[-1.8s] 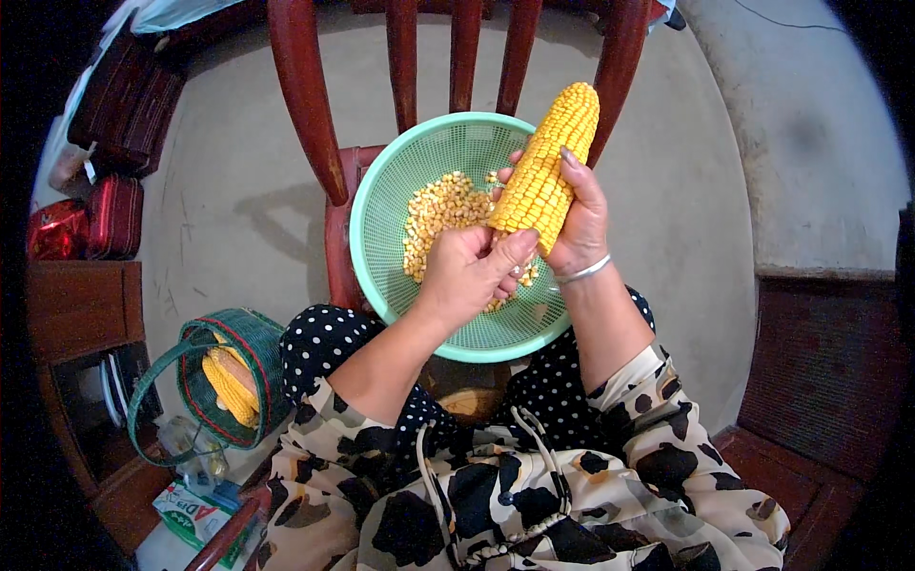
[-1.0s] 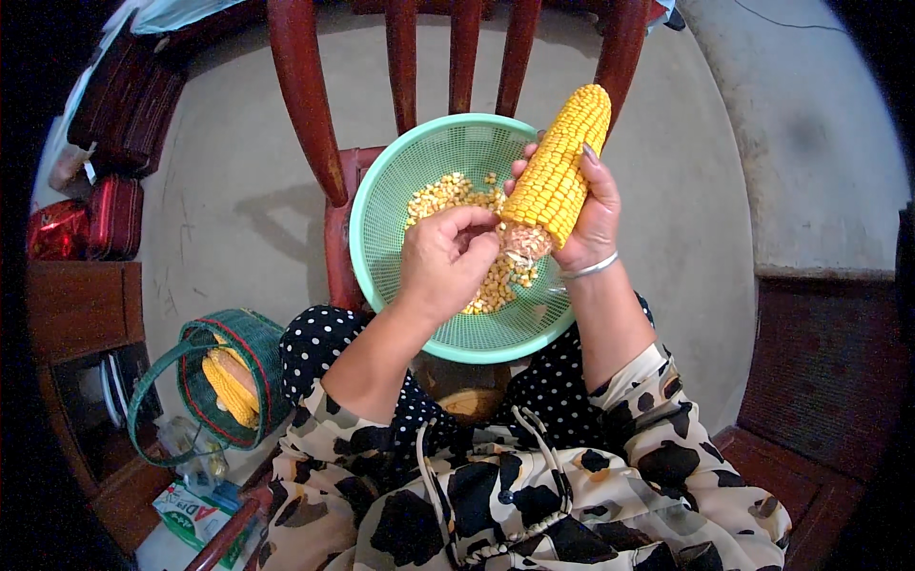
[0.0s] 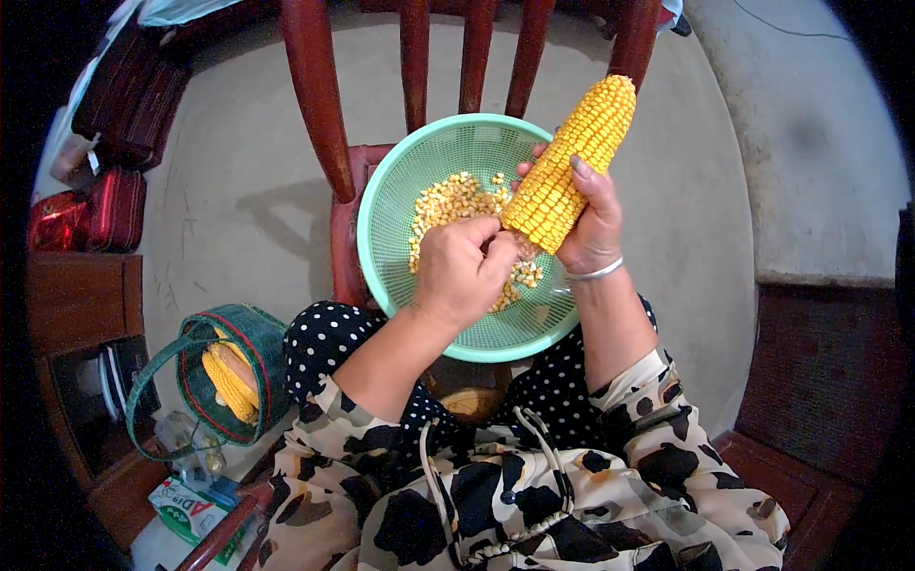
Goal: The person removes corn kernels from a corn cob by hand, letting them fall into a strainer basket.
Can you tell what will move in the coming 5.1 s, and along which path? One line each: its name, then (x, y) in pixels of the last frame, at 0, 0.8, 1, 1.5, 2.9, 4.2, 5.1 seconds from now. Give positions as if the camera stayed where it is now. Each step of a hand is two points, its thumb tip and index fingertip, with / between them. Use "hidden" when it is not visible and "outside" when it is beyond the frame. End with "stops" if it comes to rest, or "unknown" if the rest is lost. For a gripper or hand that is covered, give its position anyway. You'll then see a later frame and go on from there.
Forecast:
left hand: (508, 236)/(501, 244) (526, 229)/(534, 253) (520, 228)/(531, 249) (507, 227)/(514, 247) (505, 222)/(515, 241) (513, 231)/(495, 241) (525, 223)/(512, 251)
right hand: (584, 160)/(557, 137) (623, 155)/(566, 130) (615, 152)/(563, 135) (624, 163)/(572, 132) (615, 161)/(570, 133) (592, 154)/(565, 134) (602, 155)/(564, 136)

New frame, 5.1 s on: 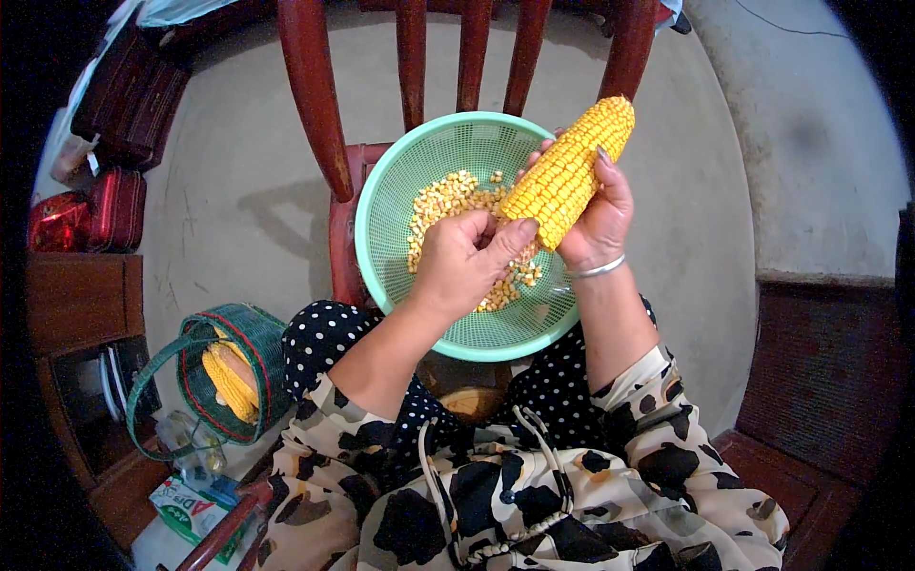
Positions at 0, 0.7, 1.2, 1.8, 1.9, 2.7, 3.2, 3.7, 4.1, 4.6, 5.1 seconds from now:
left hand: (525, 224)/(513, 251) (501, 218)/(492, 228) (524, 227)/(521, 249) (519, 236)/(510, 261) (509, 237)/(498, 261) (530, 229)/(526, 260) (516, 233)/(513, 260) (491, 222)/(507, 235) (517, 218)/(524, 244) (516, 234)/(510, 259) (492, 211)/(502, 229)
right hand: (603, 156)/(565, 136) (609, 157)/(567, 135) (636, 155)/(580, 135) (622, 152)/(569, 135) (601, 148)/(563, 137) (609, 152)/(572, 136) (608, 151)/(565, 135) (611, 150)/(568, 137) (612, 154)/(569, 138) (612, 152)/(571, 136) (620, 152)/(572, 139)

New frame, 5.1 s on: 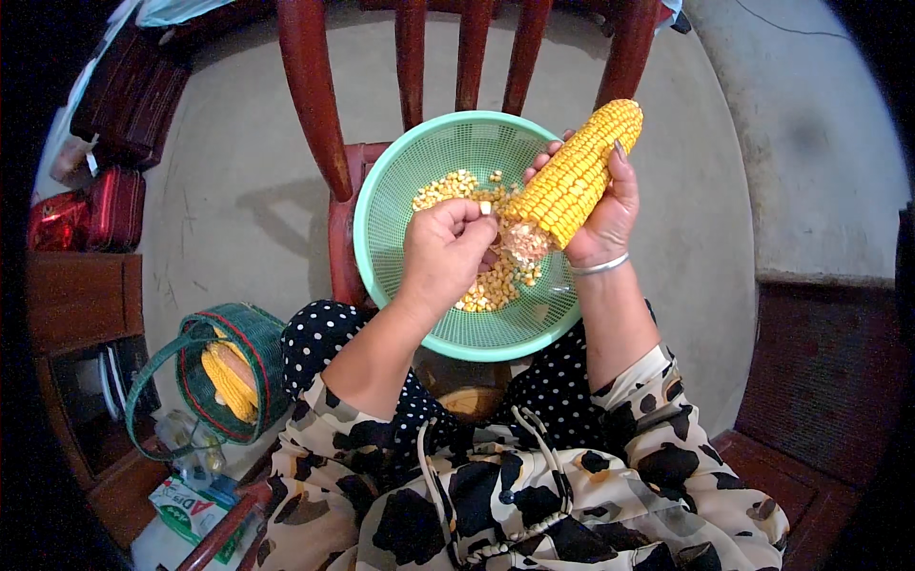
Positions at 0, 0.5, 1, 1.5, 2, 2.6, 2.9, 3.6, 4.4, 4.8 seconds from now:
left hand: (493, 209)/(502, 228) (534, 234)/(528, 251) (507, 235)/(498, 258) (506, 217)/(525, 233) (520, 218)/(540, 235) (512, 232)/(500, 239) (500, 228)/(506, 238) (525, 227)/(523, 253) (502, 217)/(515, 219) (522, 230)/(527, 239)
right hand: (621, 150)/(573, 137) (613, 151)/(571, 139) (595, 152)/(567, 140) (629, 154)/(580, 135) (631, 158)/(578, 134) (591, 146)/(562, 141) (601, 147)/(563, 143) (608, 149)/(569, 138) stops

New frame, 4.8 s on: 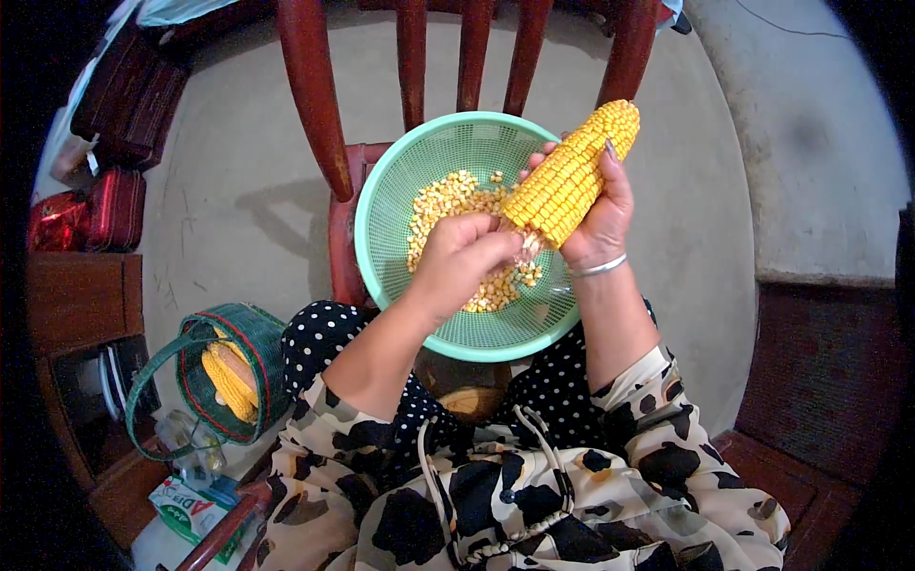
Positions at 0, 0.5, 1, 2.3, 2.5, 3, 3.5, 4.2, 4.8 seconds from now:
left hand: (518, 231)/(523, 240) (521, 229)/(529, 240) (505, 230)/(505, 248) (513, 229)/(526, 247) (504, 235)/(515, 252) (503, 215)/(511, 219) (521, 228)/(530, 254) (489, 214)/(497, 218) (524, 231)/(514, 259)
right hand: (606, 149)/(567, 138) (614, 149)/(569, 135) (592, 152)/(559, 138) (622, 152)/(572, 134) (619, 152)/(567, 137) (637, 155)/(576, 138) (636, 154)/(574, 134) (603, 145)/(563, 137) (599, 148)/(556, 140)

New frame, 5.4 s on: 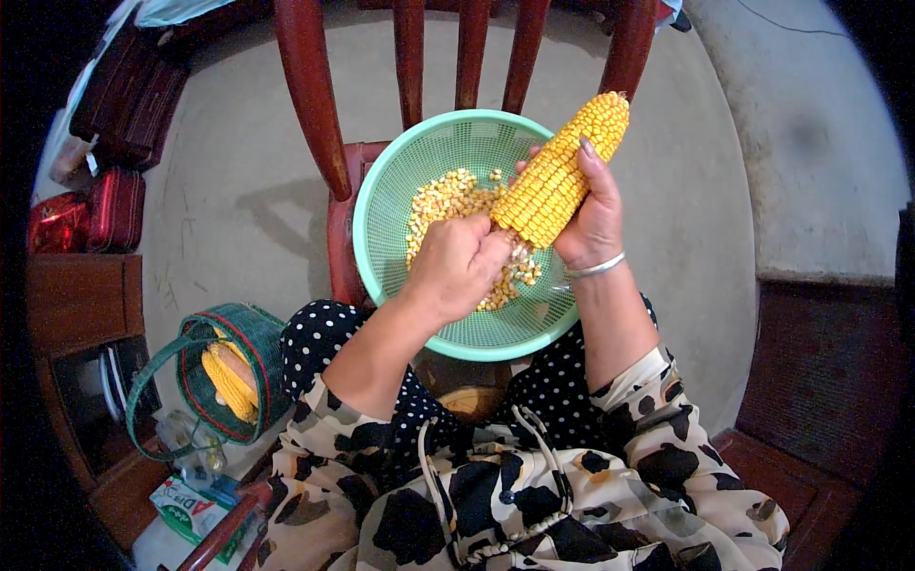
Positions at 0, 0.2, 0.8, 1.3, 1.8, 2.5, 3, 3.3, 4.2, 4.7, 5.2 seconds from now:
left hand: (502, 233)/(499, 255) (494, 220)/(502, 245) (518, 216)/(518, 248) (500, 227)/(510, 246) (497, 202)/(516, 235) (537, 234)/(524, 242) (530, 238)/(519, 248) (531, 234)/(520, 246) (486, 199)/(496, 215) (526, 225)/(520, 251) (510, 228)/(503, 252)
right hand: (587, 146)/(557, 139) (593, 142)/(557, 137) (600, 144)/(559, 137) (601, 144)/(556, 136) (637, 150)/(570, 133) (595, 143)/(550, 137) (598, 143)/(553, 135) (601, 144)/(555, 136) (598, 141)/(560, 133) stops

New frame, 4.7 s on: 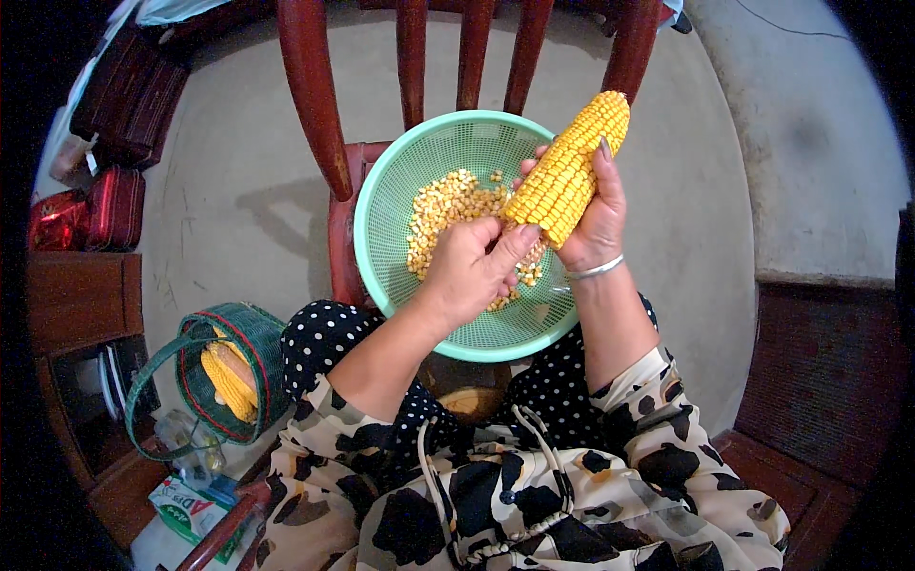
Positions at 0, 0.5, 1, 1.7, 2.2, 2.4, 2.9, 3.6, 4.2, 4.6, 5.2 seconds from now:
left hand: (529, 229)/(523, 254) (513, 232)/(505, 255) (504, 203)/(512, 225) (516, 238)/(506, 254) (512, 245)/(498, 260) (512, 245)/(507, 260) (506, 240)/(510, 255) (511, 216)/(502, 245) (498, 236)/(501, 252) (492, 217)/(502, 227) (521, 231)/(520, 254)
right hand: (605, 148)/(560, 138) (598, 144)/(559, 140) (614, 154)/(570, 138) (579, 147)/(548, 141) unknown

